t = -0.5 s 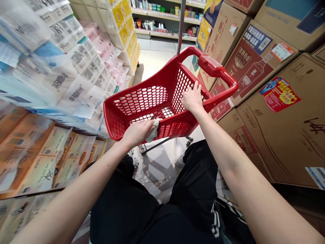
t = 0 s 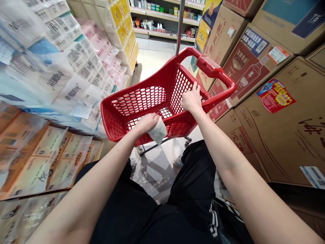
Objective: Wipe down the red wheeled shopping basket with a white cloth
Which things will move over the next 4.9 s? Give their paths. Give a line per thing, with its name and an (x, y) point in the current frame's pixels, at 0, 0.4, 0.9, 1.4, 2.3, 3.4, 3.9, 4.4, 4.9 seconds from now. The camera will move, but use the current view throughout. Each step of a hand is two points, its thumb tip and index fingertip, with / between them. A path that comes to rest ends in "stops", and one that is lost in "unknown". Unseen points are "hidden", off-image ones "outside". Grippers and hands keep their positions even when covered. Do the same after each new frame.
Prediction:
left hand: (159, 116)/(158, 122) (160, 120)/(157, 124) (165, 127)/(160, 126) (166, 127)/(159, 127) (166, 122)/(160, 127) (165, 120)/(158, 129) (160, 131)/(160, 127) (150, 137)/(155, 129) (154, 130)/(154, 130)

